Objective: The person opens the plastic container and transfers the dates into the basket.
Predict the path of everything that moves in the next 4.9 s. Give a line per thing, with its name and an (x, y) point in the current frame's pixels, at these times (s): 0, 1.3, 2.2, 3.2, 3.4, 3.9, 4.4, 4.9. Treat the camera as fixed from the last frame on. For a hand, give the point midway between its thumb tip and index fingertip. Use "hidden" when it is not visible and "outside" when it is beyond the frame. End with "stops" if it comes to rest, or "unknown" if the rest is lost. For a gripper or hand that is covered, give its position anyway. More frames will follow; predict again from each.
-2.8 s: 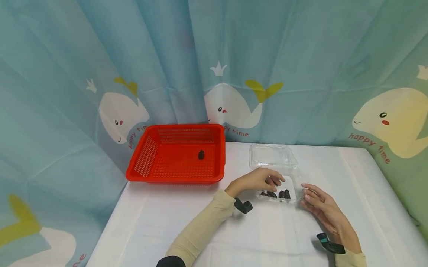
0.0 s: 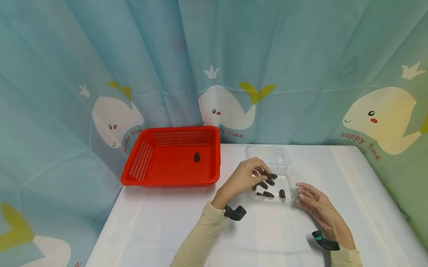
dark brown date: (265, 174) (219, 156) (191, 144) (189, 153) (189, 155) stops
left hand: (269, 176) (218, 156) (190, 142) (189, 149) (190, 151) (189, 153) (186, 148) (192, 142)

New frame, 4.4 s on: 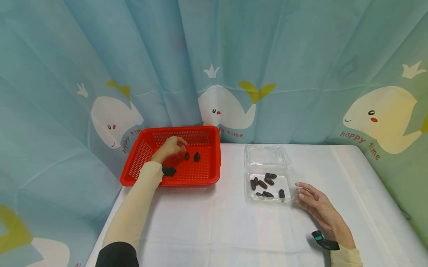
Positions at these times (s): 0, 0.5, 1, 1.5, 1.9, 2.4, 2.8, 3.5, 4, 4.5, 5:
left hand: (185, 148) (191, 142) (211, 147) (232, 159) (246, 167) (259, 177) (268, 184) (272, 194) stops

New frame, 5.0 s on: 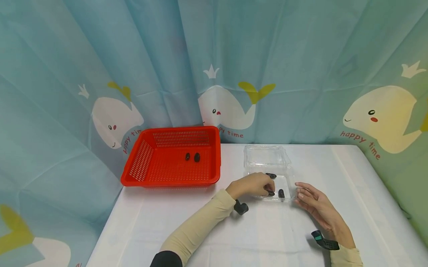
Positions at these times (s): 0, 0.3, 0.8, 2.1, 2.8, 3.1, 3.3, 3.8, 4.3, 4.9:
dark brown date: (270, 193) (271, 190) (262, 174) (197, 135) (184, 139) (181, 142) (180, 144) (179, 148) (179, 154) (180, 157)
left hand: (271, 194) (271, 191) (262, 174) (195, 134) (182, 137) (180, 139) (178, 140) (177, 145) (178, 152) (181, 156)

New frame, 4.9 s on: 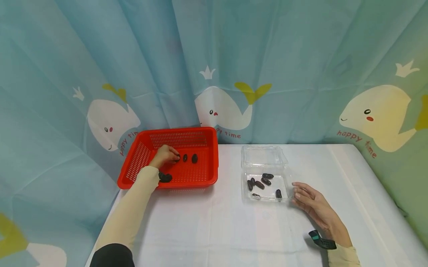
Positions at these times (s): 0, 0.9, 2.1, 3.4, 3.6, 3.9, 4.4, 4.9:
left hand: (178, 157) (178, 157) (203, 144) (260, 175) (265, 179) (272, 184) (277, 187) (279, 191)

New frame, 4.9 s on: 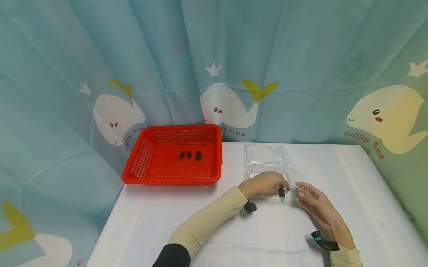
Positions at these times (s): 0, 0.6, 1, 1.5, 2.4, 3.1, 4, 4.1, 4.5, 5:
dark brown date: (282, 193) (283, 192) (282, 189) (278, 182) (256, 166) (218, 149) (191, 138) (189, 139) (181, 141) (177, 146)
left hand: (283, 191) (284, 196) (282, 191) (277, 184) (253, 168) (216, 150) (189, 138) (187, 140) (177, 141) (174, 143)

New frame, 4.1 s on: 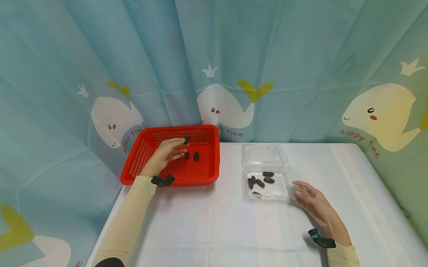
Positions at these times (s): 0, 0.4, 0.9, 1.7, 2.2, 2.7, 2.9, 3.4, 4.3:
dark brown date: (187, 139) (179, 142) (175, 147) (168, 152) stops
left hand: (184, 140) (175, 142) (172, 144) (167, 149) (167, 148) (166, 150) (164, 150) (167, 142) (177, 135)

